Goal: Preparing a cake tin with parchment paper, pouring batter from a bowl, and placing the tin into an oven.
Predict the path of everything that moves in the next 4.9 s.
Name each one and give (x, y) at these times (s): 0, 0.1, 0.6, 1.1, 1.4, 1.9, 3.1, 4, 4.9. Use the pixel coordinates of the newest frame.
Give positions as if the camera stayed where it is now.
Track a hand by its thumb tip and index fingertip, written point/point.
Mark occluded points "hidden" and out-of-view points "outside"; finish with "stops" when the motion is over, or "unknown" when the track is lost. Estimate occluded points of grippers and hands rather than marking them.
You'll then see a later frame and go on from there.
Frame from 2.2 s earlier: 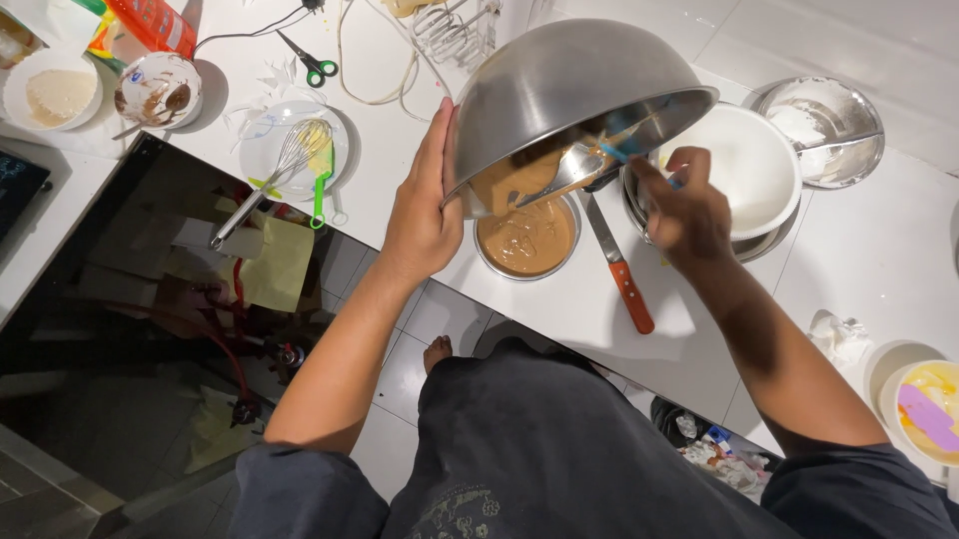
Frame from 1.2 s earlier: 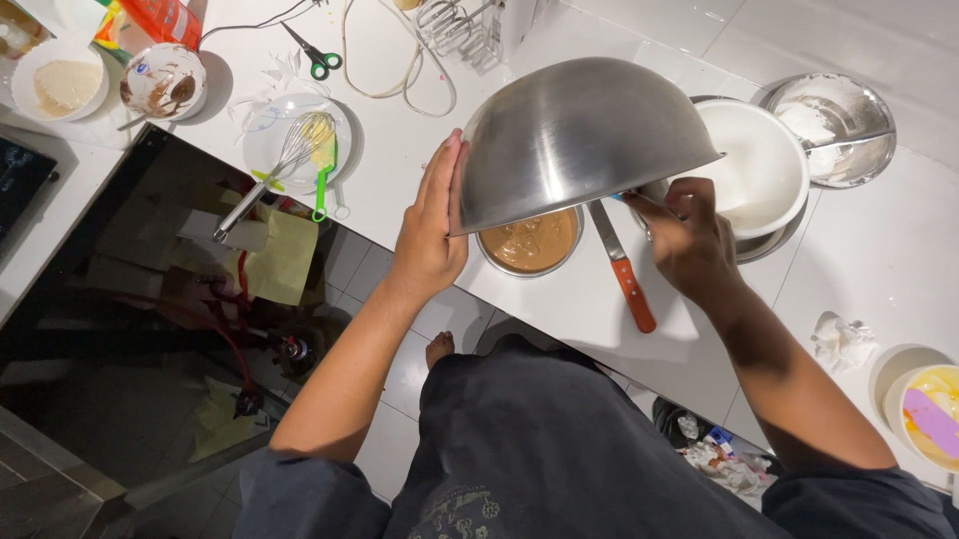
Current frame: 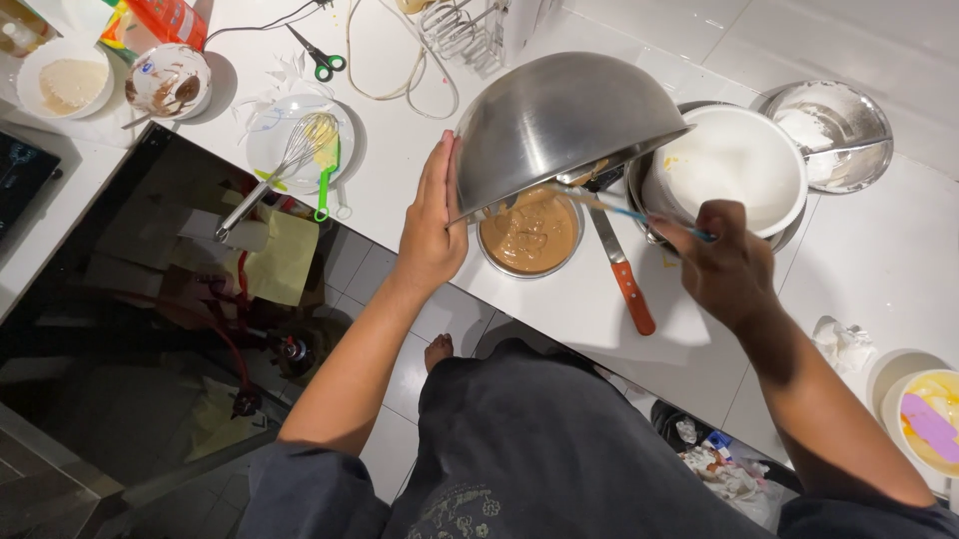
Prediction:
large steel mixing bowl: (566, 132) (571, 137) (573, 137) (507, 107) (485, 103) (498, 116) (541, 104) (578, 105) (580, 113)
blue-handled spatula: (622, 211) (642, 181) (591, 243) (598, 253) (615, 128) (515, 84) (574, 170) (621, 144) (590, 207)
left hand: (446, 191)/(449, 136) (450, 193)/(452, 136) (457, 198)/(459, 144) (422, 204)/(397, 127) (424, 209)/(377, 126) (410, 181)/(393, 109) (434, 184)/(425, 80) (441, 183)/(443, 95) (458, 188)/(459, 144)
right hand: (688, 235)/(650, 225) (700, 210)/(667, 191) (630, 262)/(611, 248) (659, 278)/(634, 270) (665, 178)/(649, 148) (575, 55)/(559, 75) (629, 215)/(606, 190) (682, 189)/(646, 158) (624, 251)/(606, 216)

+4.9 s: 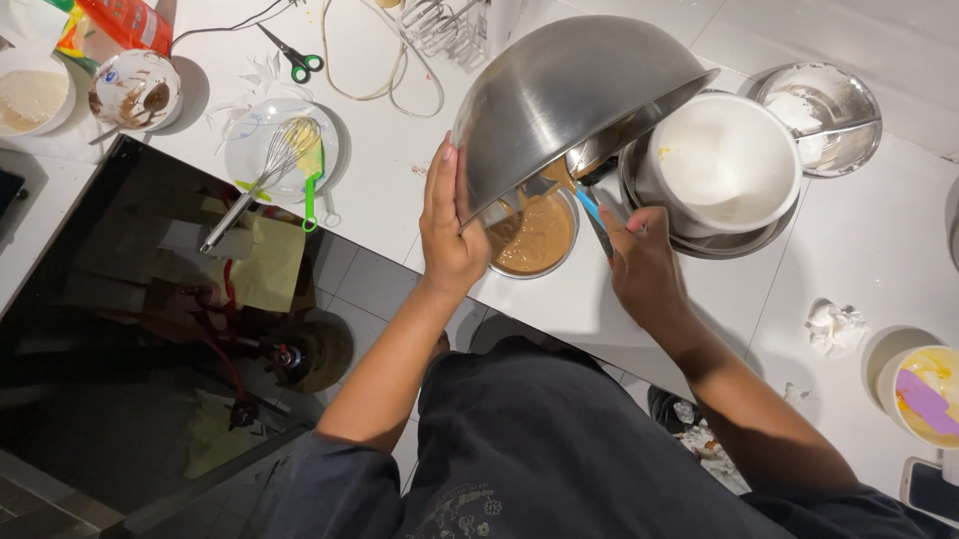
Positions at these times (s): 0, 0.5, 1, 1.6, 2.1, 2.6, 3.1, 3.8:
large steel mixing bowl: (577, 111) (570, 136) (541, 130) (523, 131) (431, 102) (520, 201) outside outside
blue-handled spatula: (586, 202) (580, 253) (618, 219) (566, 271) (590, 275) (586, 270) outside outside
left hand: (453, 193)/(453, 150) (462, 207)/(453, 176) (448, 207)/(439, 169) (447, 232)/(410, 174) (426, 209)/(350, 171) (469, 284)/(419, 237) (606, 468)/(618, 419) outside
right hand: (622, 245)/(602, 211) (641, 277)/(613, 261) (683, 248)/(652, 227) (606, 295)/(590, 270) (643, 305)/(625, 288) (622, 305)/(617, 273) outside unknown

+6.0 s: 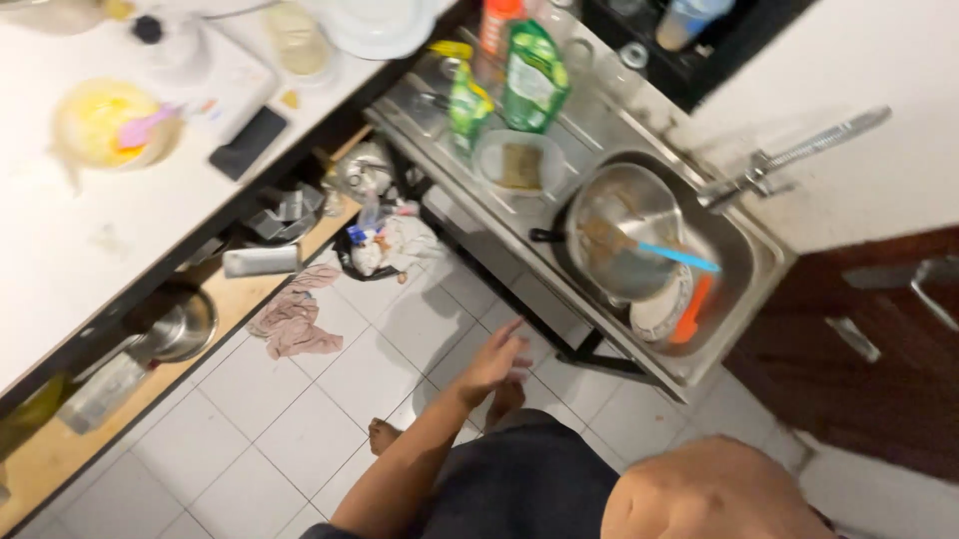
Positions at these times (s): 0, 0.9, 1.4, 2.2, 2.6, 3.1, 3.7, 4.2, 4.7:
left hand: (522, 337)/(517, 320) outside outside outside outside outside outside outside outside

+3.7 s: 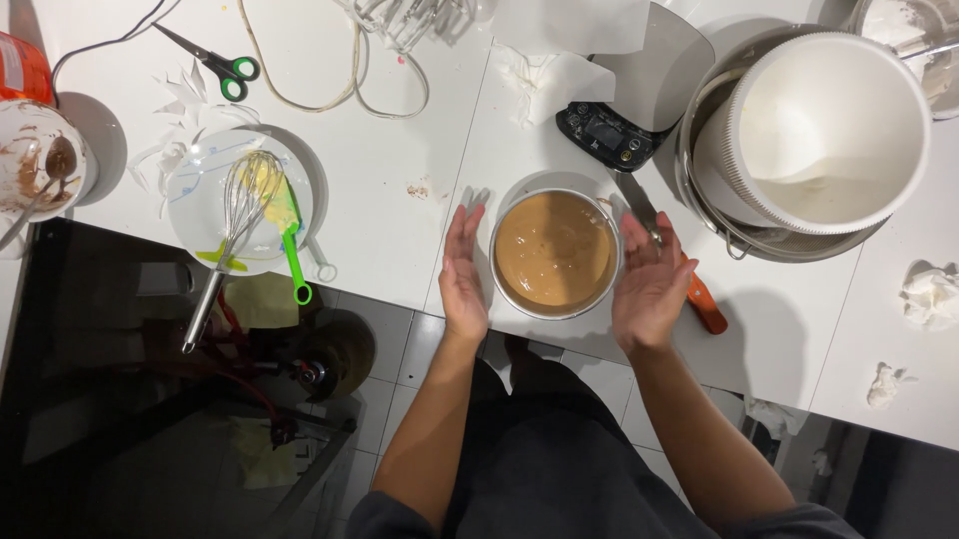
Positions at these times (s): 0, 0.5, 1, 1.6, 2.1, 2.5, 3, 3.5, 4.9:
round cake tin: (554, 253) (555, 250) (554, 254) (555, 255) (556, 256) (550, 250) (514, 336) outside outside
left hand: (441, 257)/(456, 207) (443, 259)/(460, 208) (440, 258)/(456, 205) (446, 250)/(474, 205) (465, 258)/(497, 206) (462, 249)/(482, 206) (422, 368)/(431, 301) outside outside
right hand: (700, 268)/(661, 215) (698, 264)/(659, 212) (688, 263)/(653, 214) (681, 265)/(645, 218) (684, 267)/(612, 220) (652, 256)/(605, 213) (599, 298)/(571, 260) outside unknown

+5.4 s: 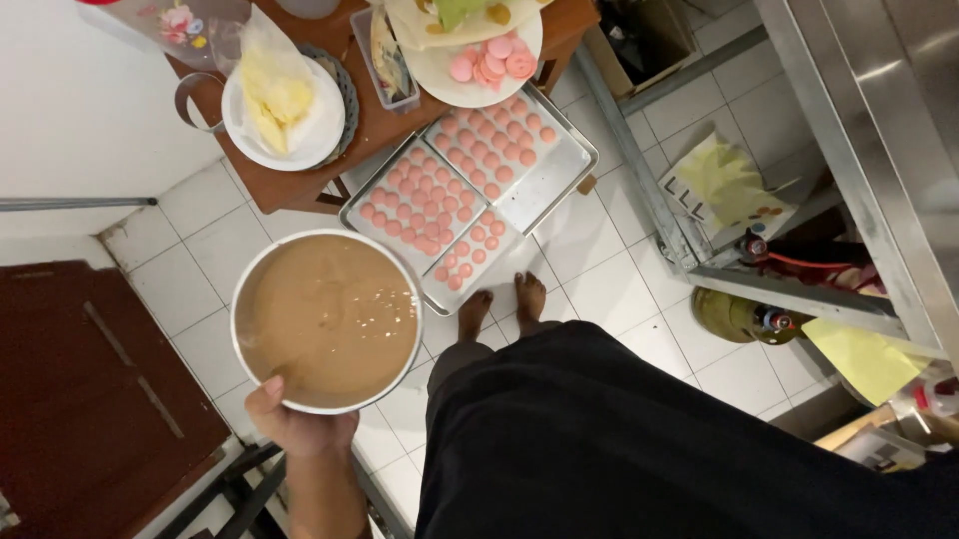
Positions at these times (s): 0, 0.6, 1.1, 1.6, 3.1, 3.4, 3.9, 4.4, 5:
round cake tin: (327, 320) (299, 338) (507, 352) outside hidden hidden hidden hidden hidden
baking tray of pink macarons: (468, 195) (468, 195) (468, 195) (468, 195) (468, 195) (468, 195) (479, 196) (490, 202) (503, 198)
left hand: (277, 378)/(279, 295) (251, 409)/(253, 327) (446, 382)/(470, 326) outside (430, 450)/(425, 443) (383, 315)/(390, 317) (391, 262)/(400, 263) (385, 280)/(398, 269) (395, 281)/(409, 275)

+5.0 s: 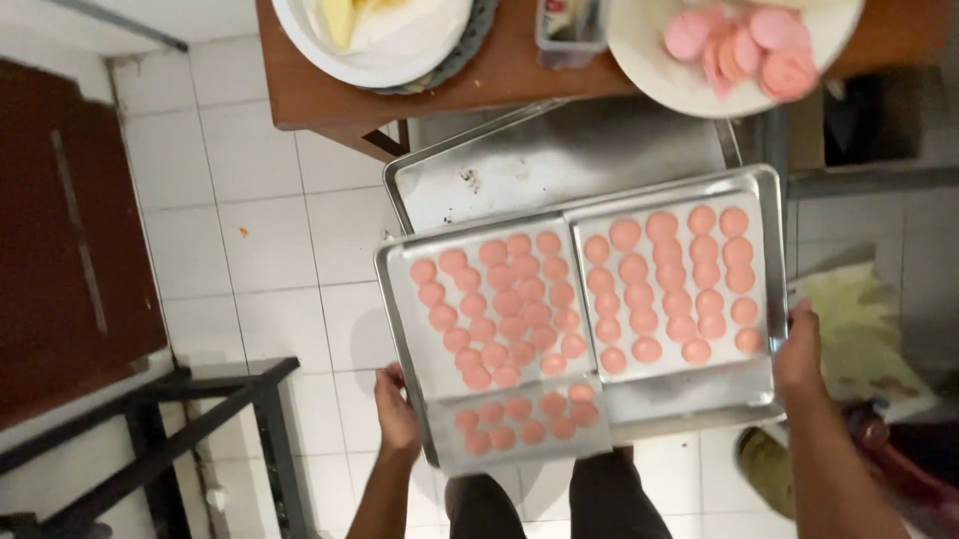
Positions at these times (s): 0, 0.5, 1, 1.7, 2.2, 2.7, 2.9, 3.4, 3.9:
baking tray of pink macarons: (581, 317) (590, 326) (577, 307) (557, 309) (565, 362) stops
left hand: (379, 370)/(403, 369) (388, 373)/(411, 374) (386, 367)/(420, 356) (390, 358)/(408, 368) outside outside outside outside outside
right hand: (809, 300)/(775, 313) (821, 304)/(786, 307) (812, 303)/(785, 317) (802, 319)/(793, 325) outside outside outside outside outside

